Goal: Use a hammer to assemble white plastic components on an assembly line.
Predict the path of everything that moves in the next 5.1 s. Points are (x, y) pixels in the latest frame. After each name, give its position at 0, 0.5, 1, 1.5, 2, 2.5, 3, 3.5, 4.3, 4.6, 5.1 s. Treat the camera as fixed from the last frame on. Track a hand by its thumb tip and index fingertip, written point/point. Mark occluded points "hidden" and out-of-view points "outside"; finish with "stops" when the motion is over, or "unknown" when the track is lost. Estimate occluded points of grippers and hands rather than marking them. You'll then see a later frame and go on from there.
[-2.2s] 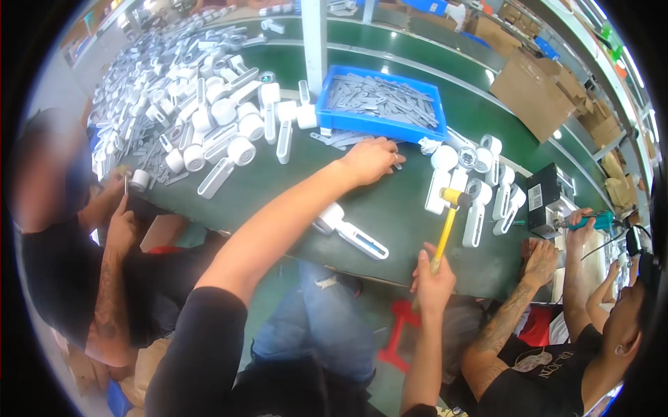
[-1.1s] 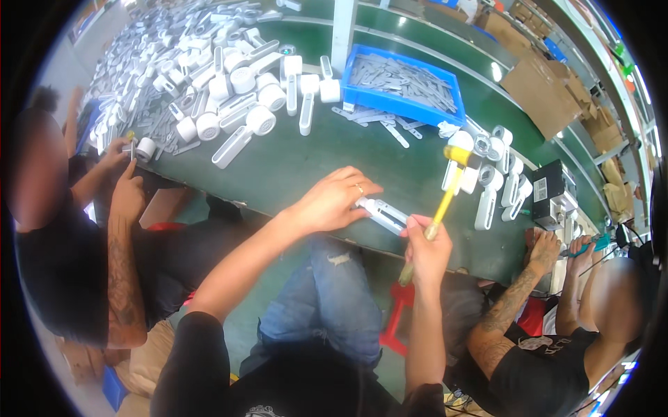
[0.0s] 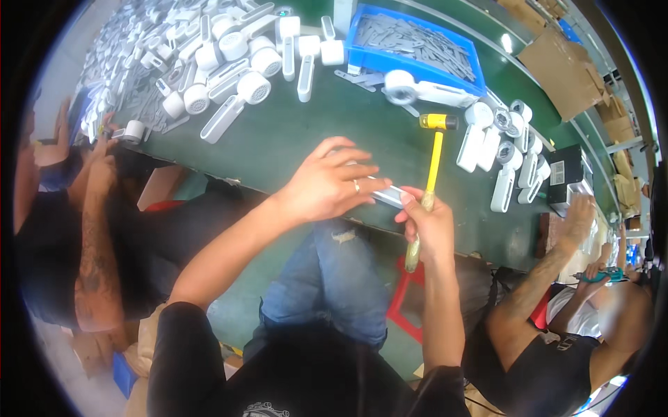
yellow-handled mallet: (431, 186) (447, 236) (422, 246) (420, 247) (437, 241) (471, 202) (476, 203) (476, 204) (462, 184) (425, 168) (432, 168)
white plastic fan housing: (374, 190) (374, 185) (375, 184) (375, 187) (355, 182) (206, 87) stops
white plastic fan housing: (423, 92) (423, 92) (423, 92) (423, 92) (423, 92) (404, 93) (368, 165) (359, 171) (373, 171) stops
gray plastic cover strip: (389, 195) (394, 194) (395, 193) (392, 193) (379, 187) (242, 112) hidden hidden hidden hidden hidden
gray plastic cover strip: (410, 109) (410, 109) (410, 109) (410, 109) (410, 109) (410, 109) (410, 109) (387, 113) (414, 183) (385, 180) (389, 181)
left hand: (367, 195)/(380, 182) (374, 194)/(388, 191) (379, 196)/(390, 192) (374, 197)/(404, 158) (348, 184)/(369, 151) (361, 108)/(364, 76) (343, 175)/(359, 133) (377, 109)/(386, 104) (371, 183)/(389, 141) (371, 183)/(381, 140) (373, 185)/(381, 165)
right hand: (403, 193)/(400, 189) (440, 254)/(445, 228) (418, 276)/(433, 247) (413, 272)/(429, 240) (427, 265)/(442, 236) (454, 211)/(462, 196) (454, 212)/(456, 201) (453, 213)/(458, 198) (430, 190)/(425, 188) (402, 181)/(400, 178) (406, 182)/(406, 180)

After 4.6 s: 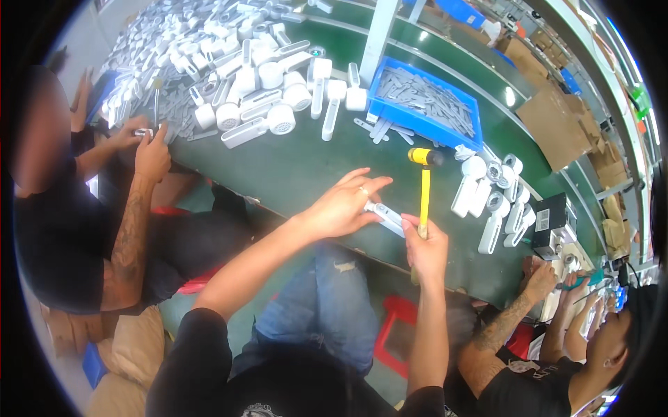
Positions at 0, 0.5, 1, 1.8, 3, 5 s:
yellow-handled mallet: (424, 211) (429, 210) (426, 207) (429, 224) (407, 279) (431, 276)
white plastic fan housing: (374, 210) (376, 209) (372, 207) (378, 214) (375, 223) (407, 226)
gray plastic cover strip: (390, 217) (394, 218) (389, 215) (395, 220) (391, 232) (395, 223)
left hand: (376, 219)/(389, 182) (378, 221)/(387, 204) (376, 219)/(384, 188) (376, 221)/(380, 209) (379, 233)/(385, 231) (377, 231)/(388, 223)
right hand: (403, 220)/(401, 218) (406, 221)/(406, 220) (406, 219)/(404, 218) (409, 223)/(403, 220) (405, 302)/(416, 277) (413, 300)/(432, 279)

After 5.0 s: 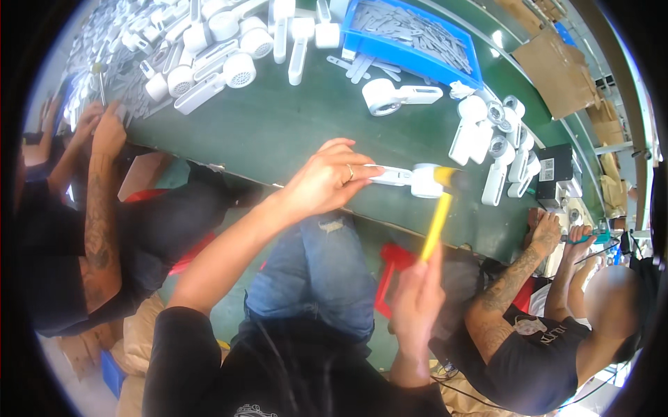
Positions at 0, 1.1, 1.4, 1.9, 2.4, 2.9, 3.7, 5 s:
yellow-handled mallet: (433, 236) (458, 193) (456, 192) (458, 191) (459, 192) (430, 199) (443, 175) (439, 234)
white plastic fan housing: (402, 177) (233, 51) stops
white plastic fan housing: (399, 96) (399, 96) (354, 82) (375, 167) (375, 167) (375, 167) (375, 172) (383, 170)
gray plastic cover strip: (387, 175) (187, 121) (187, 121) (187, 121) (187, 121) (187, 121) hidden hidden
gray plastic cover strip: hidden hidden hidden hidden (354, 98) (404, 208) (396, 181) (404, 181)
left hand: (366, 184)/(379, 174) (301, 126)/(303, 86) (335, 101)/(329, 68) (333, 92)/(343, 72) (330, 97)/(332, 95) (390, 199)/(397, 196) (376, 181)/(380, 163) (383, 181)/(398, 181)
right hand: (414, 265)/(434, 238) (440, 200)/(444, 186) (438, 200)/(436, 190) (434, 197)/(435, 187) (436, 201)/(434, 192) (400, 213)/(400, 202) (420, 182)/(419, 186) (438, 256)/(442, 226)

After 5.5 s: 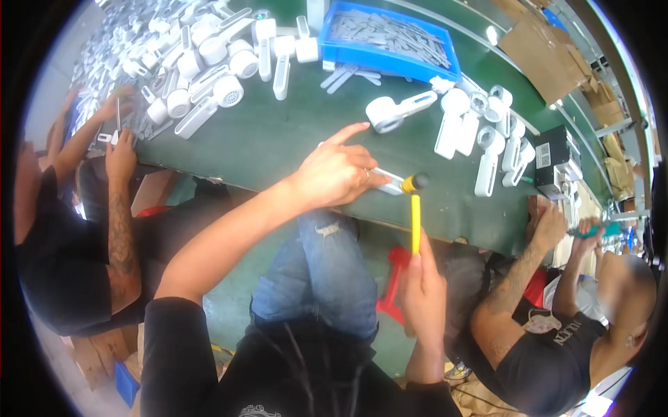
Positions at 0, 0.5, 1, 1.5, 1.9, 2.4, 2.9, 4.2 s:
yellow-handled mallet: (415, 236) (429, 234) (413, 222) (399, 217) (378, 216) (452, 195) (467, 190) (458, 204)
white plastic fan housing: (369, 173) (372, 175) (374, 167) (375, 168) (376, 168) (289, 149) (208, 121) (208, 121)
white plastic fan housing: (399, 109) (399, 109) (399, 109) (399, 109) (399, 109) (399, 109) (389, 105) (361, 159)
gray plastic cover strip: (388, 181) (390, 194) (357, 170) (358, 170) (349, 170) (265, 156) (192, 132) (192, 132)
left hand: (375, 182)/(385, 178) (376, 187)/(394, 182) (341, 184)/(352, 168) (340, 184)/(352, 171) (344, 185)/(335, 126) (256, 171)/(240, 130) (384, 131)/(376, 88) (375, 174)/(372, 165)
right hand: (419, 262)/(428, 233) (419, 256)/(425, 230) (405, 252)/(413, 222) (394, 245)/(406, 215) (374, 243)/(386, 209) (445, 213)/(453, 189) (462, 198)/(463, 179) (426, 211)/(426, 198)

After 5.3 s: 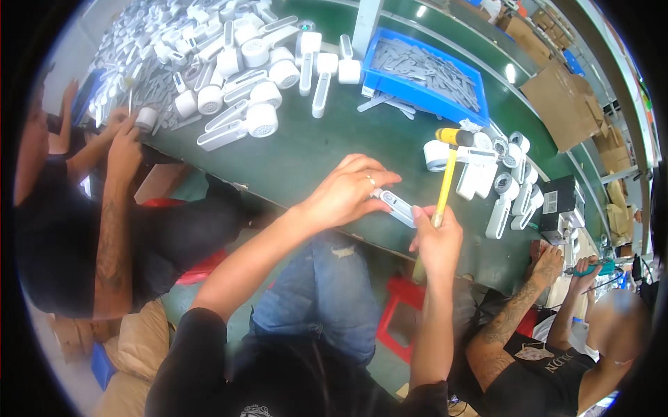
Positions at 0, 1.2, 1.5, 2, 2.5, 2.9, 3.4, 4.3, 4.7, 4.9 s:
yellow-handled mallet: (443, 198) (448, 228) (439, 266) (443, 266) (453, 272) (430, 264) (430, 247) (487, 228) stops
white plastic fan housing: (382, 196) (388, 205) (394, 205) (393, 204) (392, 214) (397, 205) (398, 197) (313, 165) (228, 129) (228, 129)
gray plastic cover strip: (400, 207) (405, 213) (411, 214) (411, 214) (400, 238) (379, 207) (379, 195) (291, 169) (210, 137) (210, 137)
left hand: (385, 208)/(395, 181) (384, 213)/(398, 213) (392, 214)/(402, 212) (390, 215)/(400, 213) (384, 222)/(404, 222) (359, 221)/(371, 207) (356, 209)/(370, 198) (275, 181)/(274, 164) (304, 149)/(306, 122) (414, 140)/(427, 117)
right hand: (417, 206)/(420, 214) (431, 238)/(430, 228) (435, 284)/(439, 259) (432, 287)/(440, 262) (437, 281)/(454, 257) (426, 289)/(433, 264) (417, 282)/(432, 252) (456, 242)/(480, 229) (467, 236)/(480, 223) (465, 237)/(471, 226)

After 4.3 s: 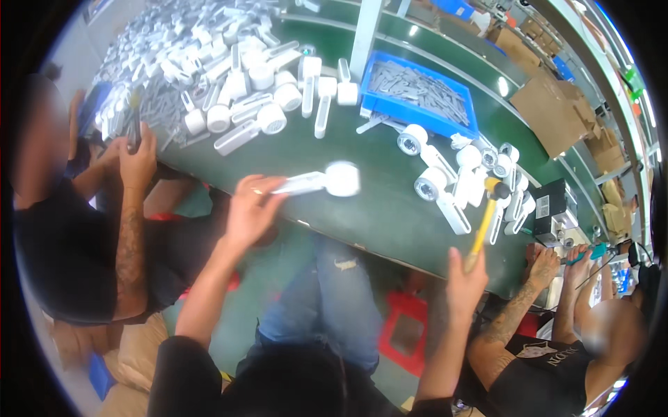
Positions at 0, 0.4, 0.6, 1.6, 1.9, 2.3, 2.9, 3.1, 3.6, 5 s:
yellow-handled mallet: (481, 234) (486, 236) (485, 236) (487, 242) (492, 246) (450, 233) (423, 206) (419, 195) (418, 206) (426, 267)
white plastic fan housing: (318, 181) (239, 147) stops
white plastic fan housing: (426, 150) (426, 150) (427, 151) (361, 203) (361, 203) (361, 203) (362, 203) (366, 206) (363, 208) (372, 206)
gray plastic cover strip: (299, 185) (222, 154) stops
gray plastic cover strip: hidden hidden hidden (376, 122) (378, 149) (391, 232) (382, 214) (385, 214) (379, 215) (389, 215)
left hand: (283, 196)/(282, 181) (309, 166)/(312, 141) (410, 156)/(422, 133) (371, 133)/(365, 124) (382, 157)/(376, 150) (398, 244)/(404, 238) (365, 218)/(370, 186) (366, 217)/(372, 200) (362, 217)/(365, 203) (368, 217)/(384, 214)
right hand: (453, 249)/(475, 236) (464, 243)/(475, 231) (462, 244)/(467, 234) (463, 252)/(466, 242) (467, 253)/(466, 246) (412, 246)/(411, 239) (404, 221)/(405, 223) (402, 216)/(403, 220) (399, 214)/(393, 216) (408, 295)/(421, 266)

